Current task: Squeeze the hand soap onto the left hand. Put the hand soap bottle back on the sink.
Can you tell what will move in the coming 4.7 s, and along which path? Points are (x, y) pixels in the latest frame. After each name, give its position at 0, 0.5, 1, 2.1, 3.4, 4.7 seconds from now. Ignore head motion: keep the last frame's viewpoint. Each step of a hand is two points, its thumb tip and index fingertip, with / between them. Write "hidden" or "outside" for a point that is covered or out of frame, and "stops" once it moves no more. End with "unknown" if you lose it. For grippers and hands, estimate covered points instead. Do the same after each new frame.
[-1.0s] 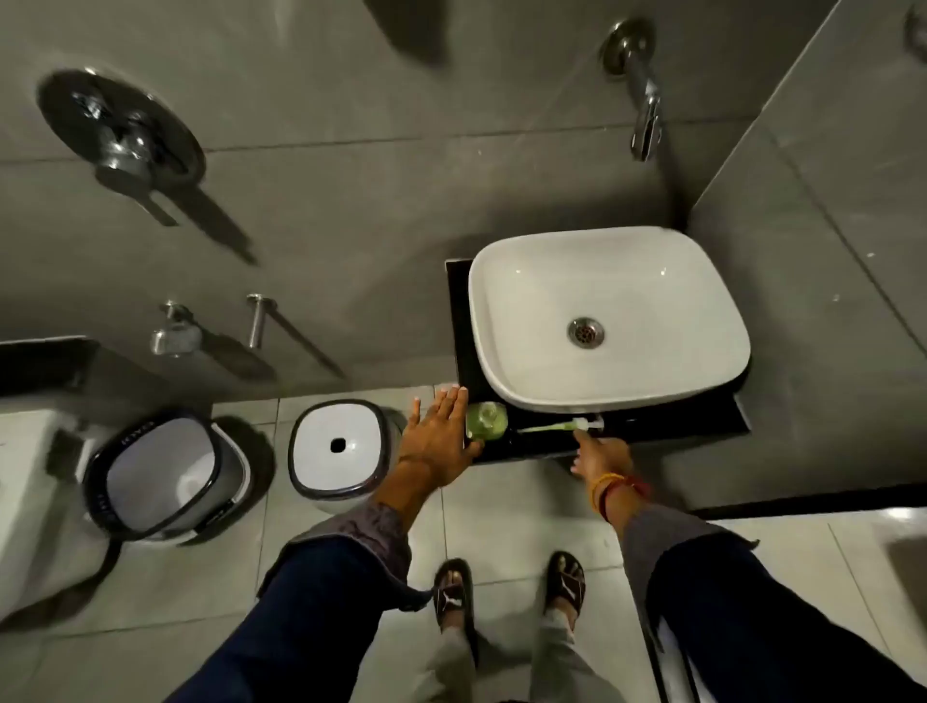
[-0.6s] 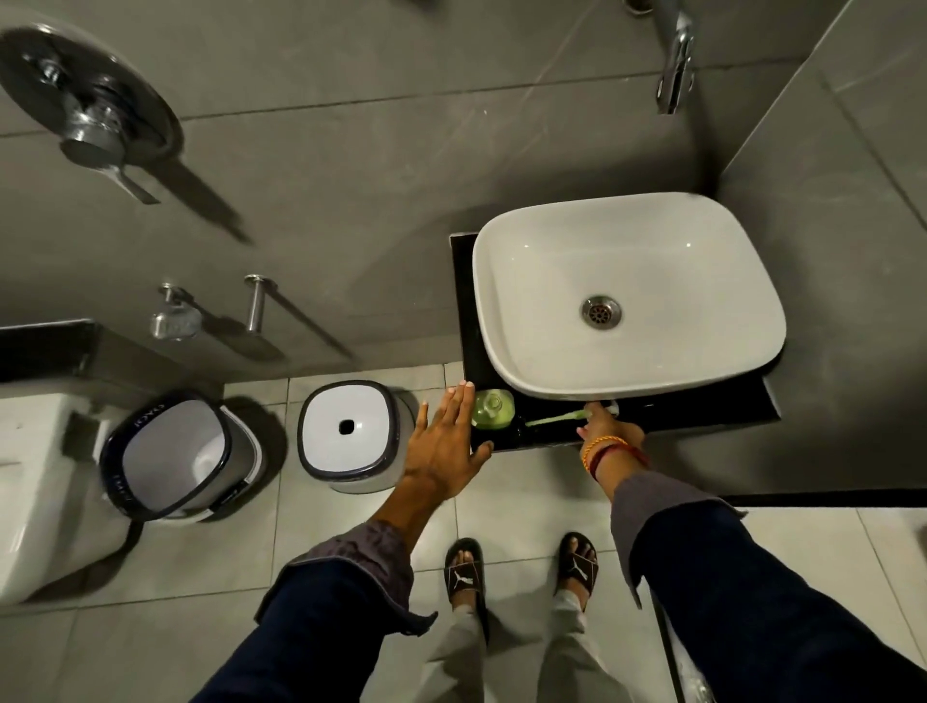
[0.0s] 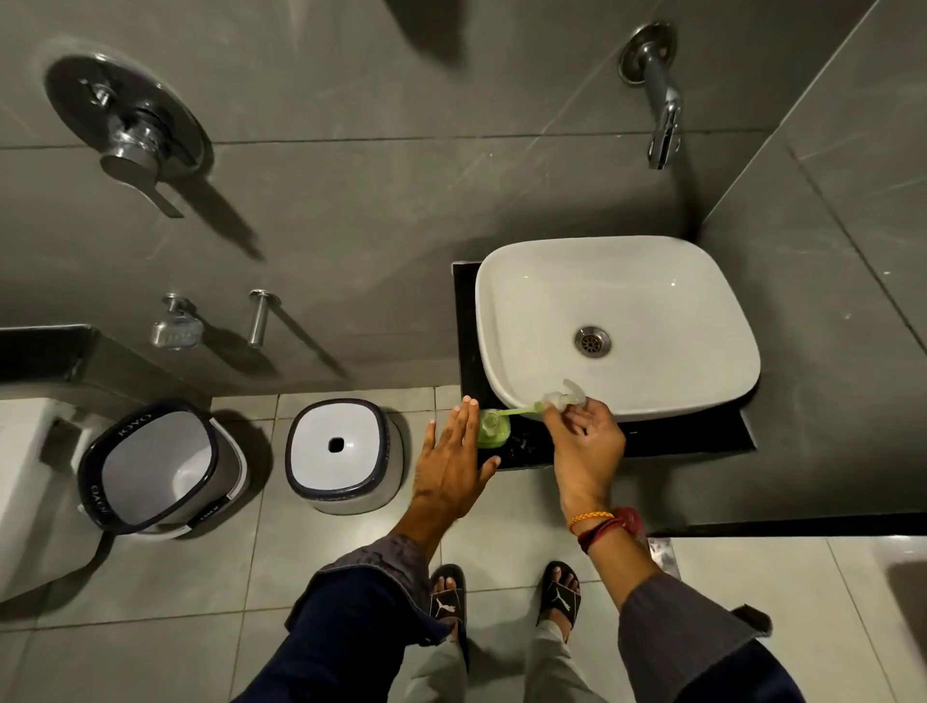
white soap pump with tube: (556, 401) (493, 411) stops
left hand: (497, 453)/(472, 401) (500, 455)/(472, 404) (501, 455)/(473, 404) (501, 451)/(472, 401) (501, 454)/(474, 407) (466, 444)/(467, 393)
right hand: (546, 406)/(563, 398) (488, 424)/(499, 408) (482, 425)/(493, 409) (491, 422)/(491, 402) (483, 418)/(499, 404) (501, 431)/(507, 429)

